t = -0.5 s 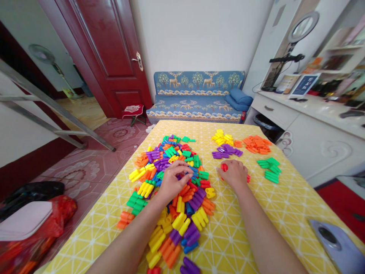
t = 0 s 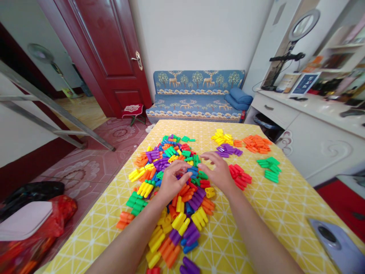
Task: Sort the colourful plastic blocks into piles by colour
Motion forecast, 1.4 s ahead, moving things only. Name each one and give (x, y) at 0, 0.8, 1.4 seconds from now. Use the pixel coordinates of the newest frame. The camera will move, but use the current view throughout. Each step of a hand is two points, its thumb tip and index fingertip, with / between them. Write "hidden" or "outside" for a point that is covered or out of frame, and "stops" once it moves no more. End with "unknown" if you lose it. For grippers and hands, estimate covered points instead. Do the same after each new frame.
blue plastic block: (193, 171) (257, 166) (272, 181)
right hand: (199, 165)/(199, 159) (250, 165)/(257, 162) (268, 179)/(274, 174)

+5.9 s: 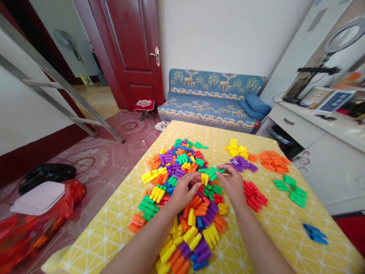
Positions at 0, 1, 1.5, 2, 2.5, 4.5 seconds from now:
green plastic block: (218, 171) (292, 188) (289, 194) (291, 194) (291, 194) hidden
green plastic block: (210, 174) (202, 183) (203, 183) (203, 181) (235, 181) (287, 189)
left hand: (200, 184)/(203, 176) (201, 186)/(202, 179) (201, 185)/(202, 178) (201, 184)/(202, 176) (201, 185)/(202, 180) (168, 164)/(163, 154)
right hand: (216, 173)/(217, 168) (286, 187)/(290, 184) (284, 194)/(286, 193) (207, 195)/(208, 177) (233, 185)/(237, 172) (214, 196)/(218, 180)

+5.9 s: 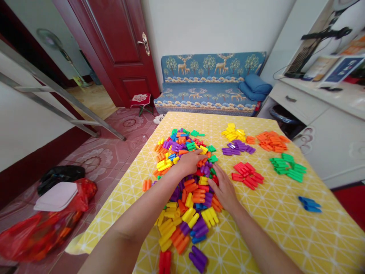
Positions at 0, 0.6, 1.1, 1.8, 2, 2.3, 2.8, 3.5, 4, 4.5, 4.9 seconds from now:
orange plastic block: (202, 161) (200, 167) (206, 180) (249, 155) (274, 143) (277, 144) (281, 144) (270, 146) (270, 145) hidden hidden
orange plastic block: (250, 140) (250, 140) (250, 140) (250, 140) (250, 140) (250, 140) (250, 140) (250, 140) (250, 140) (253, 140) (260, 138)
left hand: (196, 165)/(208, 157) (203, 169)/(204, 173) (214, 186)/(206, 185) (207, 180)/(208, 175) stops
right hand: (209, 180)/(213, 164) (209, 181)/(213, 165) (210, 187)/(207, 175) (250, 158)/(252, 151) (270, 144)/(279, 141) unknown

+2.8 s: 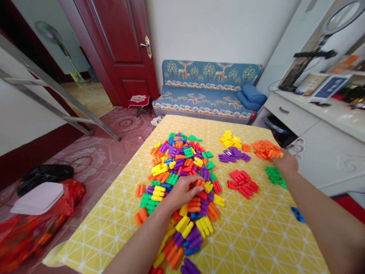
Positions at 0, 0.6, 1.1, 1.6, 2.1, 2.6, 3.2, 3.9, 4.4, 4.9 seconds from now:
orange plastic block: (275, 154) (265, 155) (264, 154) hidden hidden hidden hidden hidden hidden hidden
orange plastic block: (246, 148) (246, 148) (246, 148) (249, 148) (255, 146) (255, 146) hidden hidden hidden hidden
orange plastic block: (198, 183) (198, 182) (198, 183) (198, 182) (198, 183) (197, 183) (197, 182) (200, 186) (249, 155) (272, 154)
left hand: (203, 188)/(205, 183) (203, 188)/(204, 183) (204, 187)/(205, 184) (204, 187)/(205, 184) (204, 187)/(205, 184) (202, 187)/(204, 179) (201, 183)/(200, 170) (202, 186)/(203, 177) (197, 182)/(202, 180) (196, 182)/(202, 180)
right hand: (271, 155)/(279, 149) (262, 158)/(268, 156) (268, 153)/(270, 150) (247, 150)/(250, 144) (243, 153)/(245, 153) (246, 161)/(250, 158) (201, 190)/(195, 177) (201, 189)/(200, 180) (246, 156)/(251, 151) (268, 154)/(274, 154)

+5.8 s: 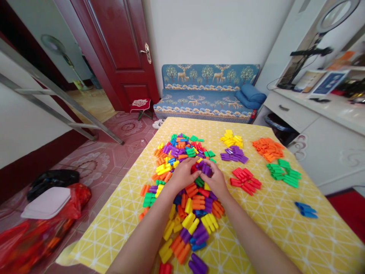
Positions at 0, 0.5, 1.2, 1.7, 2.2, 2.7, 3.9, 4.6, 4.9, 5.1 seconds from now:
purple plastic block: (204, 168) (199, 165) (222, 157) (236, 151) (235, 153) (235, 153) (235, 153) hidden hidden hidden
purple plastic block: hidden hidden (209, 173) (209, 173) (209, 173) (205, 171) (207, 171) (227, 148) stops
left hand: (200, 173)/(202, 159) (198, 165)/(201, 160) (200, 169)/(202, 167) (199, 169)/(202, 167) (199, 169)/(203, 167) (200, 171)/(204, 168) (204, 177)/(206, 167) (204, 174)/(205, 168) stops
right hand: (202, 173)/(203, 160) (202, 172)/(202, 161) (226, 158)/(227, 156) (237, 151)/(235, 148) (209, 179)/(207, 171) (209, 174)/(207, 171) (210, 178)/(207, 169) (225, 150)/(226, 146) (222, 150)/(221, 149) (207, 160)/(208, 153)

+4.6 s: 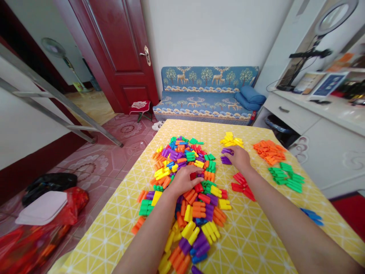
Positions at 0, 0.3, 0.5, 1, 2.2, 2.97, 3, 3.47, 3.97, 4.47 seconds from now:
green plastic block: (212, 166) (212, 166) (212, 166) (208, 163) (192, 164) (203, 170) (204, 169) (286, 161) (287, 167) (286, 170)
left hand: (204, 179)/(205, 173) (203, 179)/(205, 173) (203, 178)/(205, 173) (201, 175)/(204, 167) (188, 162)/(193, 165) (197, 168)/(196, 174) (196, 168)/(197, 173) (196, 167)/(197, 173) (196, 167)/(198, 172) (195, 166)/(199, 166)
right hand: (225, 152)/(226, 149) (222, 153)/(221, 152) (208, 164)/(208, 156) (203, 169)/(200, 158) (198, 175)/(198, 164) (203, 171)/(204, 166) (204, 170)/(205, 165) (286, 160)/(287, 158) (283, 165)/(284, 165) (209, 187)/(203, 174)

